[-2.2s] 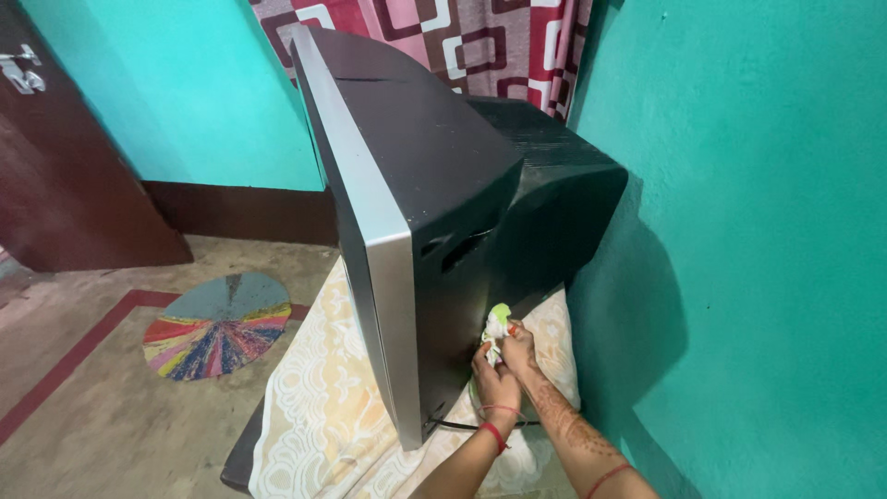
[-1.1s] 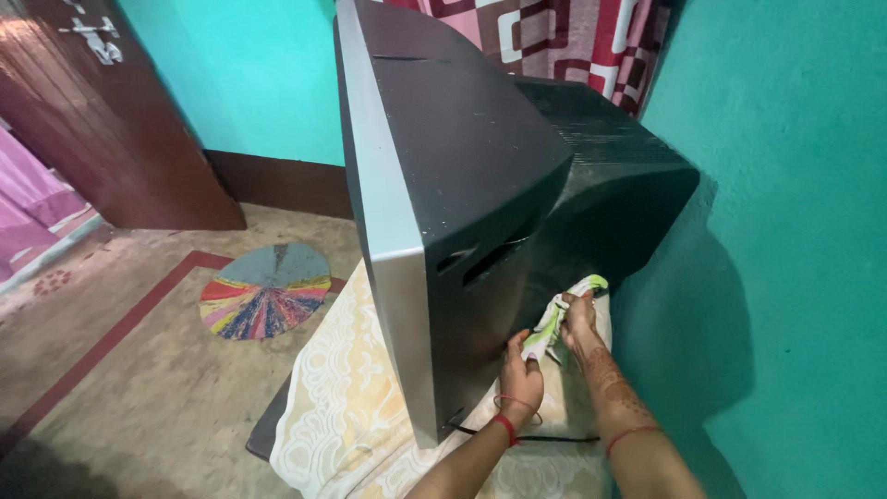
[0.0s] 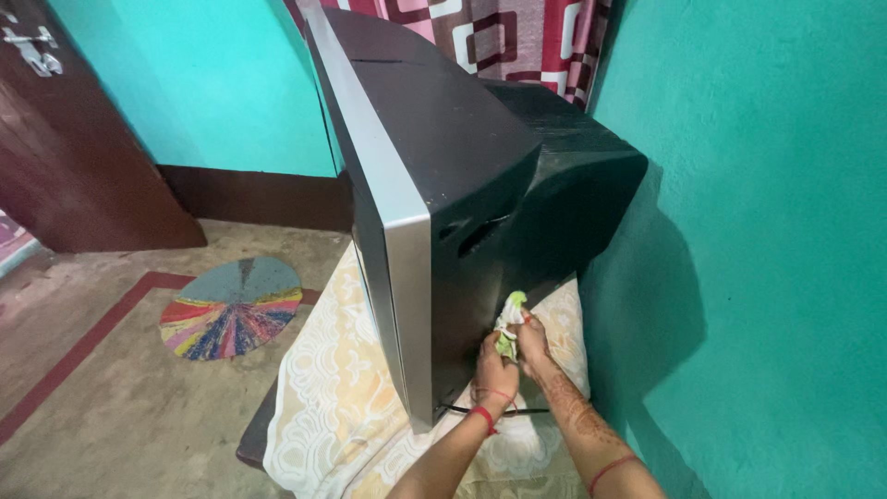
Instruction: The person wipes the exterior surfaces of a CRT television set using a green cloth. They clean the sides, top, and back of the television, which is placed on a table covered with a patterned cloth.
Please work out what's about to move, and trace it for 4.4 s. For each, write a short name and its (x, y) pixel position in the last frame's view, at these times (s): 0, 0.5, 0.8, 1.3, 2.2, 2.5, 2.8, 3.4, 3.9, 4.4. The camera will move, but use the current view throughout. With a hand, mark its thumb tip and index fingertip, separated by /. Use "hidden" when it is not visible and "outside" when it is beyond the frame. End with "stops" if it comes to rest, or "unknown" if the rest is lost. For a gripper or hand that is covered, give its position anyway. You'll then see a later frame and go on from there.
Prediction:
green and white cleaning cloth: (510, 322) (543, 306) (534, 303) (521, 304) (536, 282) (587, 207) (573, 180) (585, 242) (571, 161) (497, 119)
left hand: (506, 357)/(497, 330) (510, 347)/(505, 322) (507, 343)/(499, 314) (511, 330)/(503, 299) (522, 311)/(513, 261) (538, 272)/(536, 218) (557, 281)/(554, 231) (554, 225)/(571, 165) (525, 108)/(512, 81) (438, 142)/(441, 130)
right hand: (507, 329)/(506, 309) (555, 282)/(556, 275) (542, 278)/(544, 273) (512, 310)/(511, 298) (546, 282)/(540, 274) (602, 209)/(613, 194) (560, 203)/(554, 169) (581, 214)/(593, 196) (604, 109)/(611, 82) (443, 111)/(462, 92)

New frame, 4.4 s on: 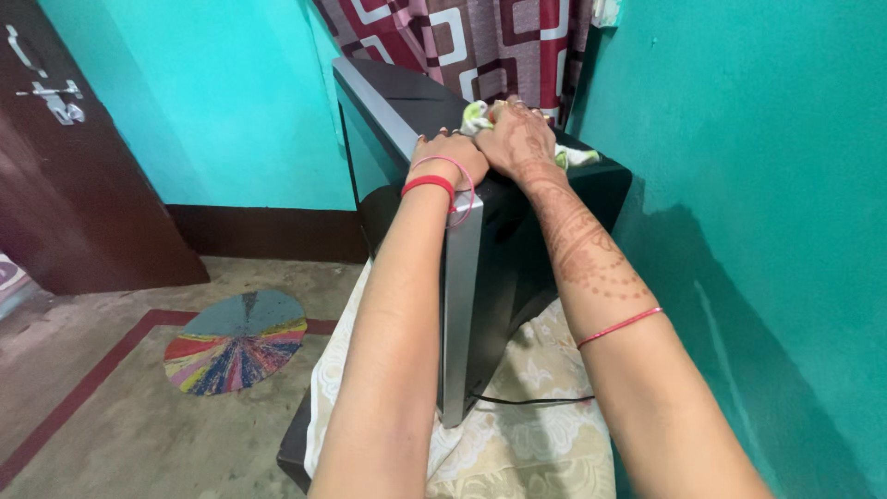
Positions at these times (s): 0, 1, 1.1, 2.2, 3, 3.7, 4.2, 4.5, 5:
green and white cleaning cloth: (520, 134) (529, 145) (530, 149) (501, 144) (491, 159) (460, 144) (494, 96) (471, 83) (483, 151)
left hand: (475, 153)/(473, 146) (474, 146)/(447, 139) (478, 146)/(450, 139) (469, 163)/(465, 139) (457, 160)/(478, 150) (458, 161)/(476, 156) (452, 138)/(464, 142) (450, 140)/(458, 141) (444, 135)/(463, 127)
right hand: (479, 129)/(490, 115) (493, 143)/(503, 134) (489, 143)/(500, 135) (482, 141)/(495, 135) (466, 115)/(489, 115) (412, 121)/(462, 115) (486, 41)/(512, 15) (466, 45)/(491, 14) (460, 102)/(487, 92)

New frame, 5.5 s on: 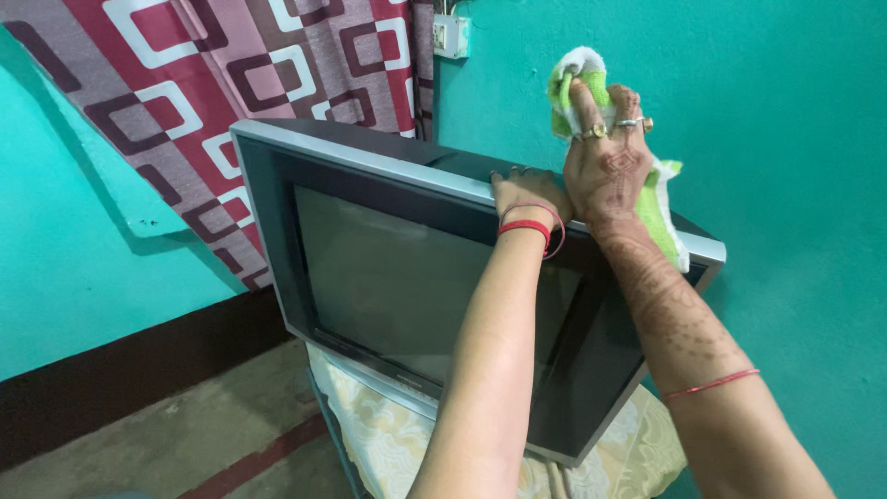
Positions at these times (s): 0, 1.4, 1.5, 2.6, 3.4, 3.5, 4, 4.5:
green and white cleaning cloth: (613, 150) (532, 149) (524, 149) (412, 118) (422, 140) (406, 131) (397, 158) (390, 143)
left hand: (566, 196)/(547, 186) (467, 157)/(442, 128) (466, 158)/(439, 128) (358, 146)/(358, 104) (350, 139)/(349, 103) (343, 134)/(346, 98) (339, 116)/(351, 76) (332, 111)/(348, 85)
right hand: (585, 129)/(576, 83) (507, 137)/(521, 114) (499, 137)/(511, 113) (392, 114)/(403, 91) (400, 125)/(415, 101) (388, 102)/(403, 81) (393, 100)/(411, 83) (385, 94)/(393, 63)

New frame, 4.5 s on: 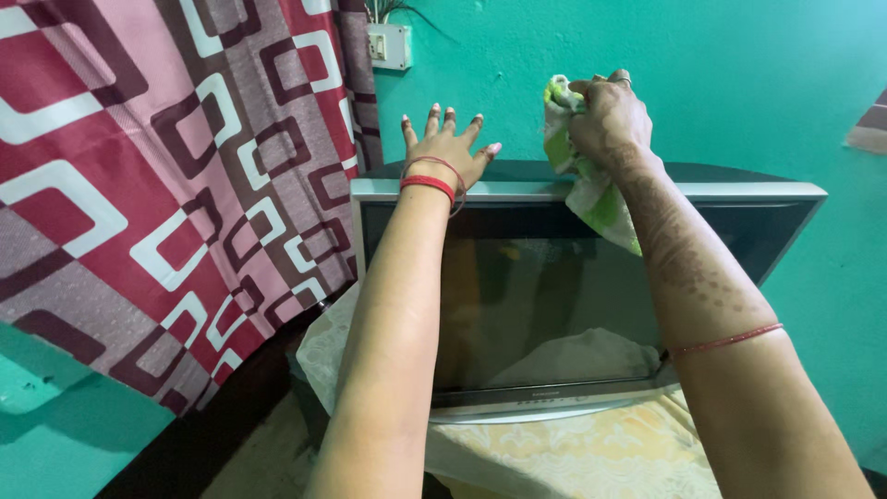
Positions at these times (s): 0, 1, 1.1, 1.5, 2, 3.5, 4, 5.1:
green and white cleaning cloth: (585, 166) (528, 170) (529, 169) (541, 179) (529, 180) (489, 180) (486, 178) (460, 167)
left hand: (497, 146)/(480, 115) (444, 134)/(435, 105) (444, 135)/(435, 107) (438, 141)/(427, 116) (456, 149)/(461, 132) (460, 144)/(481, 118) (443, 150)/(460, 131) (451, 151)/(479, 135)
right hand: (583, 119)/(569, 86) (481, 140)/(491, 121) (481, 141)/(487, 121) (483, 150)/(474, 140) (475, 158)/(476, 139) (456, 152)/(465, 142) (453, 152)/(461, 141) (453, 150)/(466, 148)

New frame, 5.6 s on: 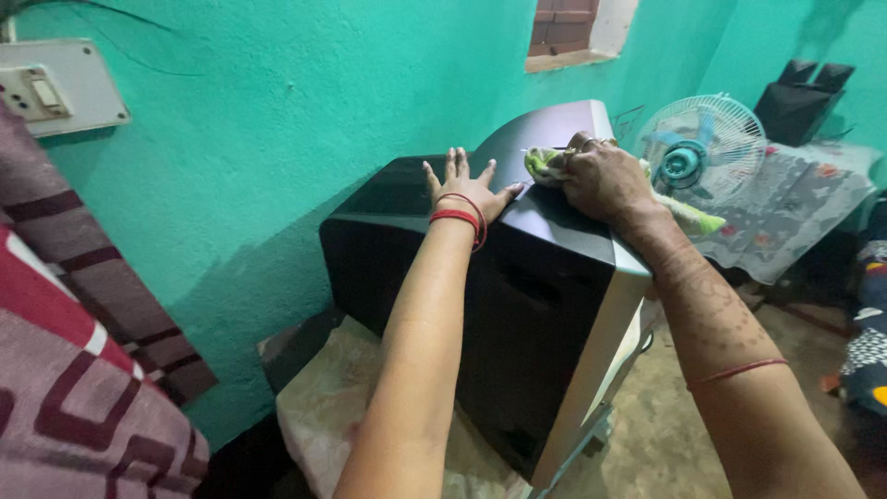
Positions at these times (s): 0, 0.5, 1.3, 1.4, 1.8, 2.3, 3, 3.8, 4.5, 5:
green and white cleaning cloth: (617, 184) (575, 168) (562, 167) (563, 166) (568, 172) (588, 182) (588, 174) (620, 187) (584, 173) (612, 185)
left hand: (521, 187)/(491, 159) (527, 181)/(507, 150) (523, 170)/(500, 147) (523, 171)/(502, 149) (530, 173)/(524, 156) (517, 158)/(519, 146) (515, 156)/(514, 144) (518, 153)/(526, 141) (514, 157)/(526, 144) (507, 172)/(528, 156)
right hand: (568, 175)/(561, 167) (580, 177)/(563, 165) (552, 181)/(554, 160) (556, 186)/(560, 164) (572, 191)/(581, 171) (588, 194)/(608, 182) (586, 193)/(600, 172) (613, 205)/(638, 190) (567, 188)/(588, 179) (589, 200)/(626, 201)

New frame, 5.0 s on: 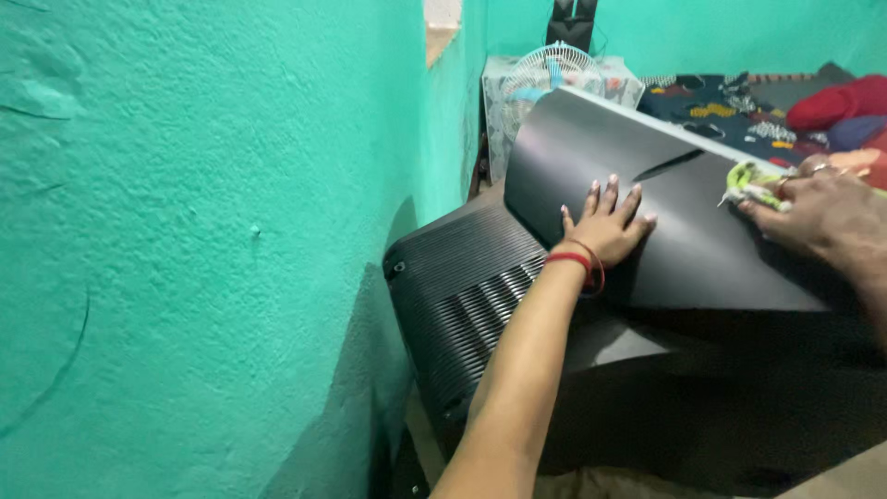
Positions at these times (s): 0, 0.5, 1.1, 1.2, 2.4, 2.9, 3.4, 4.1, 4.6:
green and white cleaning cloth: (762, 187) (712, 196) (645, 187) (639, 173) (600, 167) (544, 147) (551, 124) (615, 135) (583, 120)
left hand: (649, 218)/(636, 186) (587, 177)/(562, 141) (585, 155)/(585, 143) (579, 133)/(578, 120) (559, 177)/(557, 150) (528, 142)/(511, 102) (568, 140)/(541, 83) (529, 204)/(507, 178) (522, 182)/(501, 170)
right hand: (751, 213)/(778, 198) (684, 174)/(694, 144) (667, 106)/(656, 107) (676, 90)/(667, 84) (607, 95)/(600, 96) (587, 161)/(585, 129) (595, 94)/(569, 105) (612, 156)/(631, 134) (590, 131)/(592, 109)

